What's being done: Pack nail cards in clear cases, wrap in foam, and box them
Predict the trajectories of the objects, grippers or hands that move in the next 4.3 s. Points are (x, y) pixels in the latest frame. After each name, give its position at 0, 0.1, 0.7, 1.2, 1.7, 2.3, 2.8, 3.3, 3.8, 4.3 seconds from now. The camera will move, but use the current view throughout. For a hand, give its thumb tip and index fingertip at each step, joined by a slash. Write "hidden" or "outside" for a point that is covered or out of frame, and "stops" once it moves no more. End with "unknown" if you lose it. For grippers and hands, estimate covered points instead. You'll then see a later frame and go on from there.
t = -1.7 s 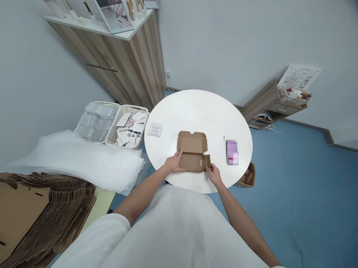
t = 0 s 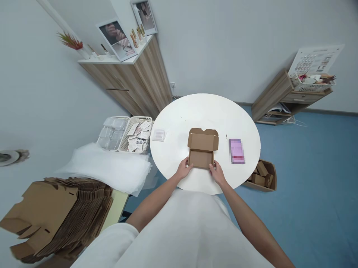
foam-wrapped nail case: (159, 135) (159, 135) (159, 135) (159, 135) (159, 138) (165, 145) (200, 156) (202, 157) (193, 154) (193, 154)
right hand: (211, 166)/(213, 161) (211, 166)/(214, 161) (195, 169)/(196, 159) (167, 141)/(170, 140) (164, 140)/(168, 139) (176, 150)/(179, 147) (207, 162)/(207, 155) (206, 165)/(205, 158) (222, 139)/(214, 142) (210, 151)/(208, 140)

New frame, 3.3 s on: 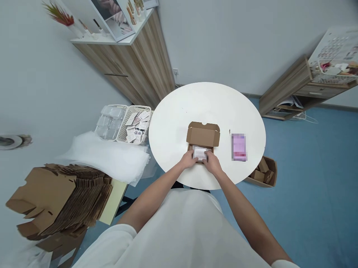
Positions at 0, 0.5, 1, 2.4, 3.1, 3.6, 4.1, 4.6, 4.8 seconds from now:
brown cardboard mailer box: (202, 141) (202, 143) (197, 139) (198, 152) (199, 146) (199, 149) stops
foam-wrapped nail case: (200, 153) (191, 150) (191, 150) hidden hidden hidden hidden hidden hidden
left hand: (198, 159)/(198, 154) (186, 134)/(191, 139) (182, 141)/(188, 135) (181, 155)/(183, 150) (181, 149)/(183, 142) (181, 149)/(183, 143) (180, 146)/(183, 144) (181, 151)/(183, 146) (182, 156)/(184, 149)
right hand: (205, 160)/(205, 153) (225, 134)/(215, 137) (211, 146)/(209, 134) (207, 160)/(208, 155) (208, 155)/(207, 146) (208, 150)/(207, 146) (208, 149)/(207, 147) (206, 154)/(206, 149) (206, 159)/(207, 153)

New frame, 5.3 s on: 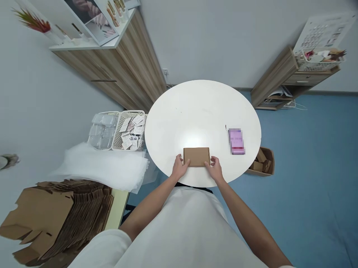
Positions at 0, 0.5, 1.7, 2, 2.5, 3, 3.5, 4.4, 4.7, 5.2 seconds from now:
brown cardboard mailer box: (196, 156) (201, 156) (258, 166) (267, 164) (259, 163) (259, 163) hidden hidden hidden hidden
left hand: (189, 161)/(181, 155) (188, 163)/(185, 156) (291, 175)/(283, 158) (300, 173)/(291, 157) (265, 174)/(261, 167) (189, 174)/(188, 167) (162, 186)/(158, 179) (118, 147)/(119, 142) (126, 149)/(125, 145) (124, 148)/(125, 145)
right hand: (207, 163)/(212, 157) (207, 163)/(210, 159) (307, 184)/(310, 183) (314, 185)/(321, 183) (286, 182)/(284, 177) (208, 162)/(212, 151) (168, 168)/(167, 163) (131, 148)/(130, 145) (131, 147)/(131, 141) (133, 144)/(133, 139)

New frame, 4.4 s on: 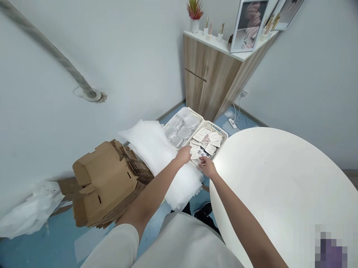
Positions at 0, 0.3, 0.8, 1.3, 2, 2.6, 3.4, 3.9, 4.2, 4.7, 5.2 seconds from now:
card of pink press-on nails: (195, 153) (195, 152) (196, 153) (203, 154) (269, 228) (296, 263) (280, 247) (239, 207) (226, 187) (221, 179) (221, 177)
left hand: (191, 155)/(193, 150) (192, 158)/(191, 153) (191, 156)/(192, 152) (199, 157)/(200, 156) (254, 221)/(252, 211) (285, 258)/(279, 251) (274, 258)/(271, 229) (233, 214)/(234, 194) (221, 192)/(222, 180) (217, 185)/(218, 172) (216, 183)/(218, 170)
right hand: (201, 165)/(199, 159) (196, 160)/(198, 153) (199, 158)/(200, 152) (211, 158)/(208, 156) (282, 243)/(280, 227) outside/(307, 256) (282, 267)/(288, 239) (243, 220)/(248, 202) (227, 196)/(233, 183) (221, 187)/(227, 176) (221, 185)/(228, 177)

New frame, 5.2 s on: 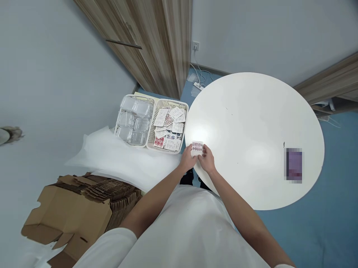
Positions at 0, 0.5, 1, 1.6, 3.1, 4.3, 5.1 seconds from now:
card of pink press-on nails: (197, 148) (196, 142) stops
clear plastic hinged case: hidden hidden hidden hidden (122, 133) (200, 188) (271, 195)
left hand: (195, 156)/(192, 144) (194, 151)/(191, 138) (193, 152)/(190, 139) (178, 178)/(177, 169) (122, 138)/(118, 133) (192, 194)/(194, 186) (269, 200)/(257, 178)
right hand: (199, 156)/(204, 145) (199, 152)/(203, 140) (199, 154)/(204, 141) (205, 171)/(203, 160) (127, 143)/(129, 133) (211, 186)/(211, 182) (283, 202)/(274, 192)

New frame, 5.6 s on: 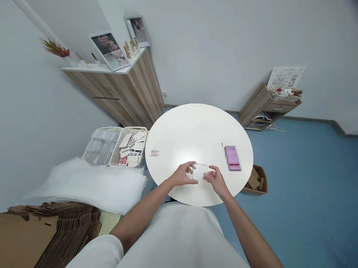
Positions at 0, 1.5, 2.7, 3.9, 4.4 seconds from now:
left hand: (198, 183)/(198, 163) (198, 187)/(197, 166) (202, 189)/(201, 168) (195, 179)/(194, 172) (193, 179)/(192, 172)
right hand: (207, 176)/(208, 168) (202, 187)/(203, 173) (203, 188)/(205, 176) (210, 165)/(204, 162) (202, 180)/(203, 174)

